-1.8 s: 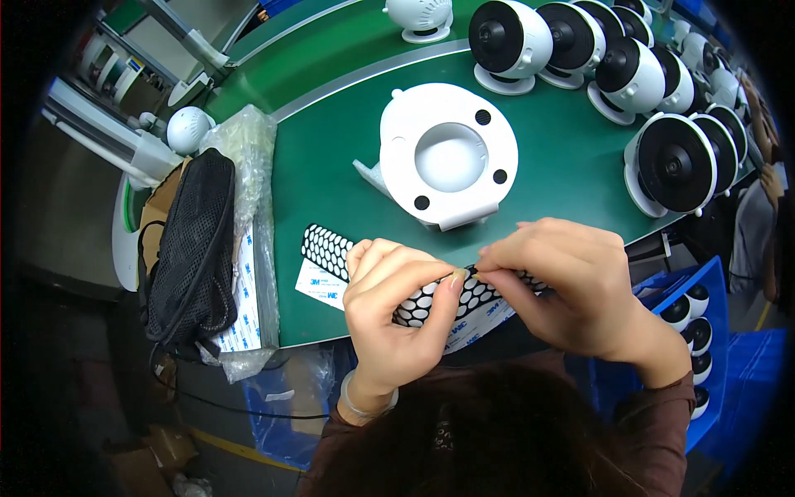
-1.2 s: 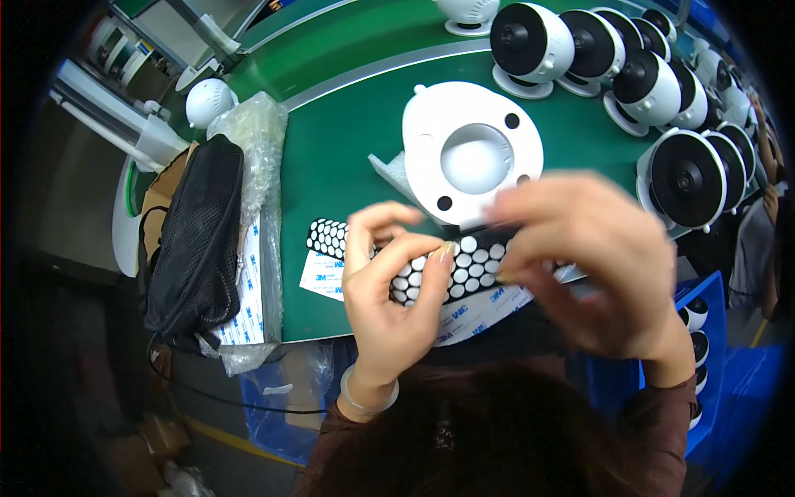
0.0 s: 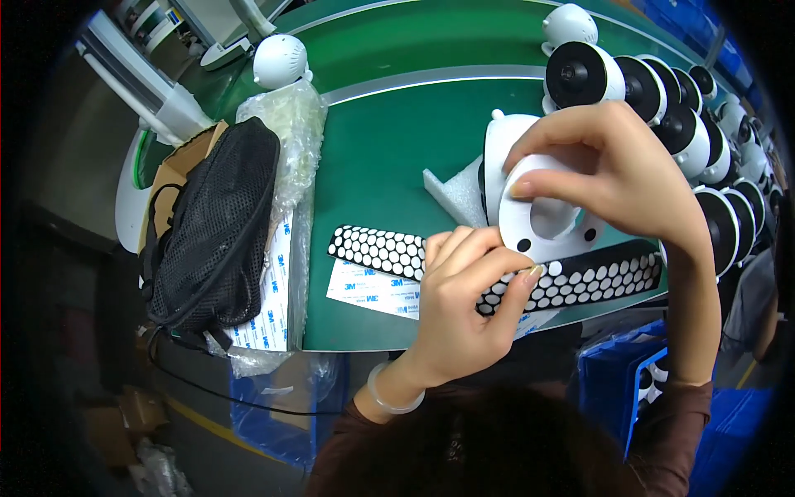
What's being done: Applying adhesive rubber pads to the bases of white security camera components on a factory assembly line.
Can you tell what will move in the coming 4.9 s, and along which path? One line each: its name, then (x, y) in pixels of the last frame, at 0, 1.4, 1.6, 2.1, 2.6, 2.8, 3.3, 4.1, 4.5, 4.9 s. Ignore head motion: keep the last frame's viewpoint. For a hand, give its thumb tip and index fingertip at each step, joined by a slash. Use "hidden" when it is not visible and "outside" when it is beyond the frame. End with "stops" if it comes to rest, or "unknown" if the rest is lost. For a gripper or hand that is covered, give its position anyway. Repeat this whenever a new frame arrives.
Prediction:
white security camera: (537, 186) (486, 26) stops
white security camera: (281, 62) (281, 62) outside (557, 143) (502, 157) stops
black strip of adhesive pads: (565, 283) (518, 323) (523, 308) (536, 270) (522, 260) (539, 271) (535, 293) (525, 309) (526, 312) (526, 301)
round black rubber pad: hidden hidden hidden hidden hidden hidden hidden hidden (522, 290) (507, 252)
left hand: (521, 276)/(516, 273) (501, 334)/(500, 321) (500, 332)/(505, 319) (496, 276)/(493, 268) (477, 273)/(471, 264) (472, 287)/(469, 279) (474, 290)/(478, 281) (502, 293)/(504, 292) (504, 290)/(504, 292) (498, 276)/(498, 278)
right hand: (527, 163)/(519, 137) (346, 75)/(338, 16) (336, 61)/(356, 8) (539, 96)/(520, 109) (551, 119)/(543, 95) (576, 427)/(507, 403) (622, 318)/(619, 287) (544, 294)/(550, 285) (542, 292)/(549, 285) (547, 282)/(554, 277)

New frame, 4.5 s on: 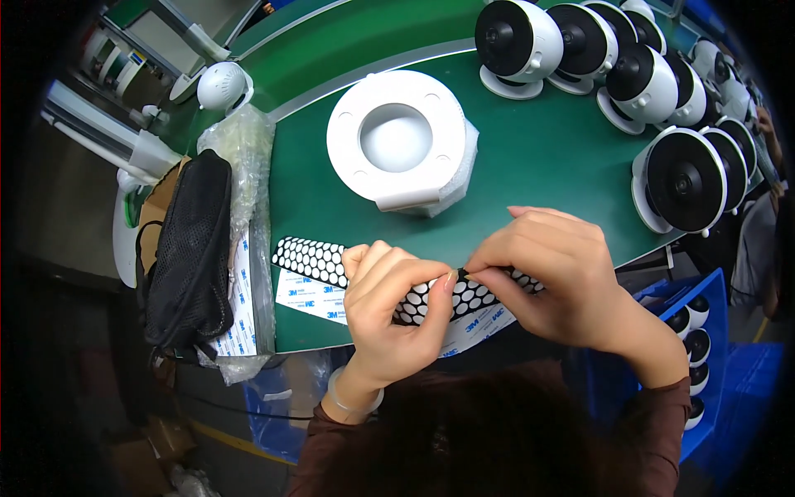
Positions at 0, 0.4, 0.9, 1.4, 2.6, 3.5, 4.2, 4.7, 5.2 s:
black strip of adhesive pads: (467, 294) (465, 284) (441, 239) (442, 241) (469, 268) (464, 235) stops
round black rubber pad: (462, 272) (436, 235) (398, 186) (399, 186) (384, 199) stops
round black rubber pad: hidden hidden hidden hidden (468, 243) (471, 167) stops
left hand: (443, 275)/(441, 277) (436, 260)/(434, 263) (427, 222)/(423, 216) (426, 220)/(425, 214) (452, 255)/(449, 249) (438, 233)/(431, 222) (436, 232)/(428, 226) stops
right hand: (484, 272)/(486, 264) (485, 261)/(486, 255) (410, 173)/(418, 162) (411, 177)/(417, 167) (492, 250)/(491, 239) (484, 161)/(491, 162) (482, 159)/(492, 158) (482, 164)/(490, 165) (493, 173)/(493, 156)

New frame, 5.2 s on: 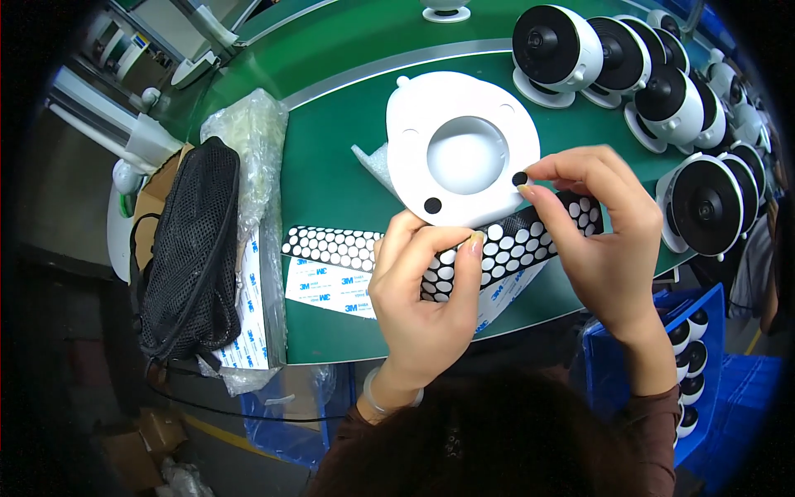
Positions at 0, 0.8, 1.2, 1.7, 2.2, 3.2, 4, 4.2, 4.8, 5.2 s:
black strip of adhesive pads: (509, 246) (506, 246) (504, 247) (503, 246) (508, 246) (503, 248) (497, 325) (517, 313) (522, 305) (521, 304)
left hand: (471, 246)/(467, 238) (465, 242)/(465, 234) (464, 241)/(464, 232) (465, 239)/(461, 234) (467, 241)/(467, 232) (470, 240)/(466, 234) (441, 324)/(444, 313) (478, 309)/(488, 296) (497, 295)/(506, 284) (495, 291)/(499, 286)
right hand: (543, 188)/(545, 170) (539, 188)/(546, 182) (532, 189)/(539, 178) (543, 180)/(548, 175) (551, 182)/(558, 176) (534, 177)/(545, 171) (540, 293)/(539, 251) (548, 305)/(549, 284) (544, 285)/(555, 275) (540, 283)/(551, 273)

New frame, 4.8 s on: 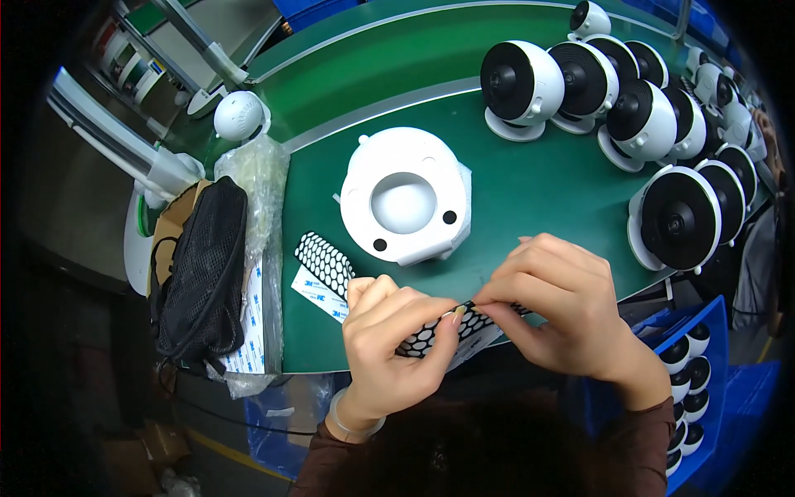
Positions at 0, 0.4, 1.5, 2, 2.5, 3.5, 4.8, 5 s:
black strip of adhesive pads: (467, 324) (465, 323) (453, 276) (450, 274) (447, 274) (457, 316) (431, 272) (428, 272)
round black rubber pad: (468, 304) (464, 302) (449, 169) (450, 173) (446, 172) (438, 169) stops
round black rubber pad: hidden hidden hidden hidden hidden (455, 293) (373, 201) (372, 199)
left hand: (449, 316)/(452, 306) (445, 312)/(445, 307) (415, 281)/(413, 267) (415, 277)/(411, 265) (413, 278)/(409, 266) (439, 301)/(439, 302) (402, 266)/(400, 267) (403, 268)/(400, 267)
right hand: (489, 307)/(491, 298) (484, 306)/(485, 295) (459, 160)/(467, 159) (462, 162)/(473, 162) (466, 155)/(472, 147) (483, 301)/(477, 289) (386, 188)/(395, 181) (386, 186)/(394, 180)

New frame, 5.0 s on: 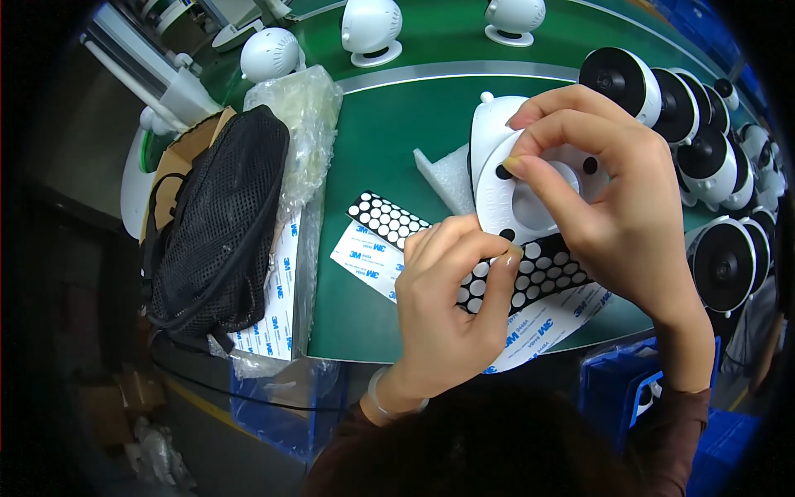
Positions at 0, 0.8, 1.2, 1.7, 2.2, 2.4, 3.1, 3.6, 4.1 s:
white security camera: (528, 168) (528, 168) (523, 173) (468, 22) (264, 28) (289, 49) (344, 29) stops
white security camera: (271, 56) (271, 56) (271, 56) (271, 56) (271, 56) (271, 56) (394, 3) (530, 178) (539, 181)
black strip of adhesive pads: (537, 270) (538, 270) (541, 273) (490, 302) (494, 316) (496, 322) (501, 341) (547, 297) (527, 319)
left hand: (508, 259)/(503, 257) (500, 256)/(501, 253) (504, 259)/(498, 255) (448, 297)/(450, 293) (465, 321)/(465, 318) (457, 324)/(454, 316) (467, 320)/(467, 319) (512, 286)/(513, 282) (485, 294)/(488, 293)
right hand: (529, 162)/(535, 157) (543, 151)/(543, 132) (507, 172)/(508, 150) outside (287, 49)/(279, 47) (314, 69)/(312, 70) (399, 37)/outside (487, 121)/(497, 113) (575, 315)/(579, 285)

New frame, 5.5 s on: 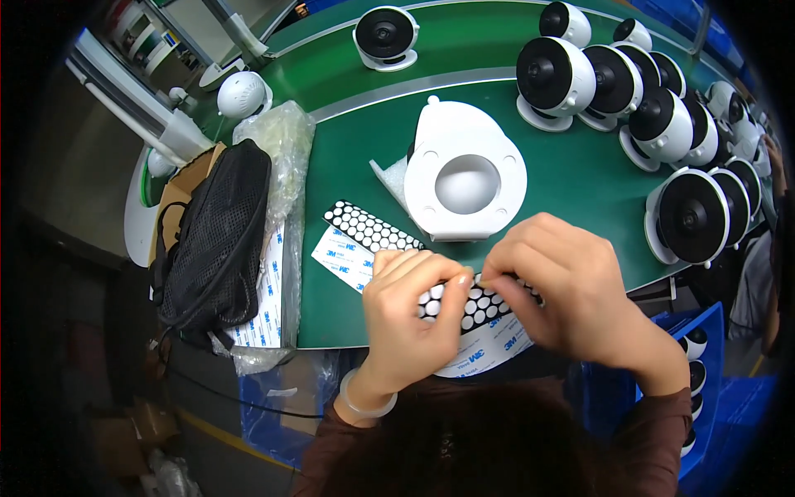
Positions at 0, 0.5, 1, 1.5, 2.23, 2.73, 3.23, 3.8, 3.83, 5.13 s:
black strip of adhesive pads: (479, 302) (464, 265) (463, 266) (476, 315) (500, 316) (468, 279) (465, 274) (459, 283) (458, 287) (488, 313)
round black rubber pad: hidden (454, 230) (455, 228) (437, 225) stops
round black rubber pad: hidden hidden hidden hidden (504, 291) (527, 217) (511, 218) (508, 210) stops
left hand: (460, 278)/(456, 281) (439, 248)/(437, 249) (438, 244)/(436, 247) (447, 299)/(451, 292) (482, 293)/(483, 298) (447, 265)/(444, 258) (446, 259)/(446, 252) (439, 269)/(438, 261) (435, 275)/(433, 266) (484, 289)/(486, 290)
right hand: (504, 283)/(504, 274) (463, 224)/(468, 213) (464, 223)/(469, 212) (530, 298)/(519, 282) (528, 294)/(528, 284) (539, 211)/(541, 207) (526, 215)/(526, 213) (530, 207)/(533, 204) (542, 202)/(544, 198) (533, 290)/(534, 280)

